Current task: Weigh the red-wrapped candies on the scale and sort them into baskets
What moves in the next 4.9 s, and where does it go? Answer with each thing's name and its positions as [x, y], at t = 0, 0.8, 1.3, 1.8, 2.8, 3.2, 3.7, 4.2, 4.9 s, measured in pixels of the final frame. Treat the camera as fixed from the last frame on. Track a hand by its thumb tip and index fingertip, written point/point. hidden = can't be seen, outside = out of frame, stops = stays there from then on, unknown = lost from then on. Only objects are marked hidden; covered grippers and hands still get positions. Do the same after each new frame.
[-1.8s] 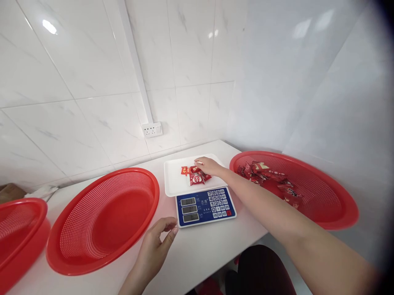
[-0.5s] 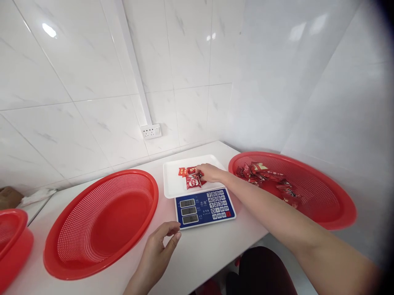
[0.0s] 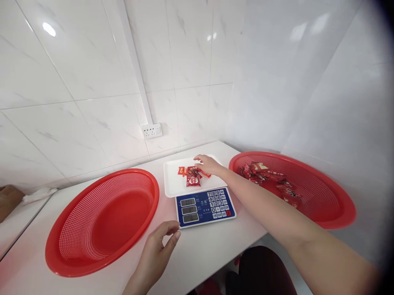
bunch of red and white wrapped candies: [193, 178] [194, 169] [150, 182] [125, 214] stops
bunch of red and orange wrapped candies: [183, 170] [183, 170] [183, 170] [186, 171] [137, 171] [132, 231] stops
left hand: [178, 232]/[180, 227] [176, 232]/[179, 227] [177, 231]/[179, 225] [168, 234]/[170, 228] [173, 231]/[176, 227] [174, 230]/[172, 224] [211, 224]/[209, 219] [211, 225]/[208, 220] [214, 228]/[213, 224]
right hand: [195, 166]/[192, 161] [190, 167]/[190, 169] [159, 156]/[157, 158] [179, 172]/[185, 162] [130, 171]/[133, 170] [192, 163]/[191, 155] unknown

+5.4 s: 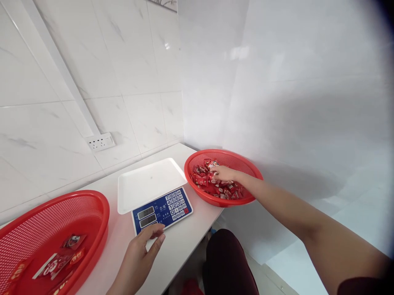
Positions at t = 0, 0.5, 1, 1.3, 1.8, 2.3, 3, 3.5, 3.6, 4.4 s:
red candy with round white label: hidden [172, 182] [143, 187] stops
red and white wrapped candy: [213, 170] [179, 175] [158, 187] stops
handful of red wrapped candies: hidden hidden hidden hidden hidden [216, 177] [179, 166] [165, 175] [157, 179] [157, 179]
left hand: [163, 234]/[164, 228] [168, 194]/[167, 186] [142, 187]/[137, 181] [137, 202]/[134, 195] [141, 218]/[142, 213] stops
right hand: [213, 180]/[209, 177] [173, 176]/[175, 175] [156, 171]/[157, 166] [201, 184]/[196, 178] [219, 192]/[215, 191] [220, 183]/[214, 175] [178, 165]/[174, 161] [168, 173]/[164, 164] [169, 171]/[164, 161] [215, 190]/[215, 187]

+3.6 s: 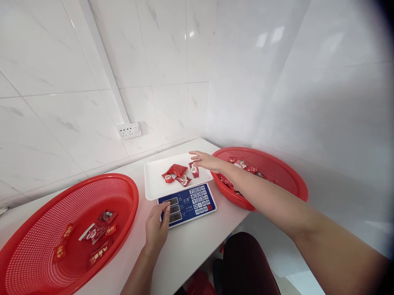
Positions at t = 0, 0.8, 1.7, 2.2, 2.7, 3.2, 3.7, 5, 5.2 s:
small bunch of red wrapped candies: hidden hidden hidden hidden hidden [209, 159] [184, 169] [174, 173] [174, 173]
red candy with round white label: hidden hidden hidden hidden hidden hidden [192, 172] [192, 170] [208, 166]
right hand: [195, 164]/[190, 153] [242, 190]/[243, 187] [230, 196]/[222, 189] [237, 185]/[233, 182] unknown

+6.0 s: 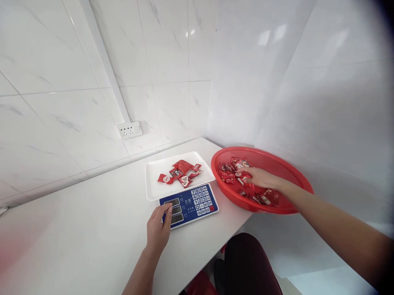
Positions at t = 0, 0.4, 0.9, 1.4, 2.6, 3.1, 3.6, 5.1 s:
red candy with round white label: [166, 179] [166, 179] [166, 179] [166, 179] [133, 177] [132, 195] stops
red and white wrapped candy: [185, 181] [185, 181] [185, 181] [185, 181] [185, 181] [185, 181] [186, 180] [153, 168]
small bunch of red wrapped candies: [175, 173] [175, 173] [175, 173] [175, 173] [175, 173] [177, 174] [181, 177] [150, 169]
red candy with round white label: [244, 176] [242, 176] [246, 189] [248, 196] stops
red plastic basket: hidden [32, 253] [32, 253] [46, 258] [93, 219] stops
left hand: [169, 209]/[172, 206] [169, 209]/[172, 206] [126, 212]/[118, 201] [118, 231]/[108, 221] [142, 177]/[146, 170] [179, 178]/[178, 171] [189, 182]/[187, 177] [157, 175]/[154, 169]
right hand: [245, 178]/[237, 173] [240, 179]/[236, 176] [247, 188]/[242, 187] [241, 195]/[239, 191] stops

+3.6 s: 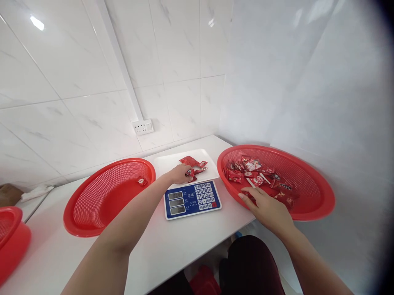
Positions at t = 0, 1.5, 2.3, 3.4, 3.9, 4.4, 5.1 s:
red and white wrapped candy: [190, 175] [158, 161] [132, 200] stops
handful of red wrapped candies: [192, 163] [192, 163] [194, 163] [201, 163] [126, 193] [112, 200] [112, 200]
small bunch of red wrapped candies: [185, 171] [157, 161] [123, 188] stops
red candy with round white label: [249, 197] [251, 197] [250, 198] [250, 198] [251, 198] [222, 167] [184, 170]
left hand: [193, 177]/[192, 172] [163, 168]/[161, 163] [207, 173]/[203, 160] [204, 165]/[202, 161] [147, 185]/[145, 178] [137, 210]/[139, 191] [159, 189]/[157, 181]
right hand: [242, 193]/[242, 191] [242, 194]/[243, 192] [243, 193]/[243, 191] [243, 194]/[243, 194] [243, 195]/[244, 192] [217, 169]/[214, 159] [263, 189]/[261, 173]

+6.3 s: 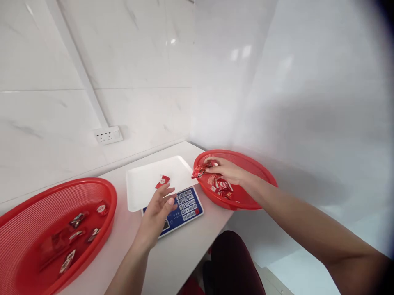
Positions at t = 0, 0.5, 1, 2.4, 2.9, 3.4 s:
cluster of red candy packets: [203, 170] [146, 188] [149, 189] [168, 180] stops
left hand: [168, 198]/[167, 187] [142, 190]/[136, 182] [143, 189]/[139, 181] [135, 189]/[130, 181] [79, 199]/[95, 194] [107, 192]/[118, 192]
right hand: [208, 170]/[206, 164] [160, 178]/[161, 170] [154, 184]/[151, 178] [168, 177]/[161, 180] unknown

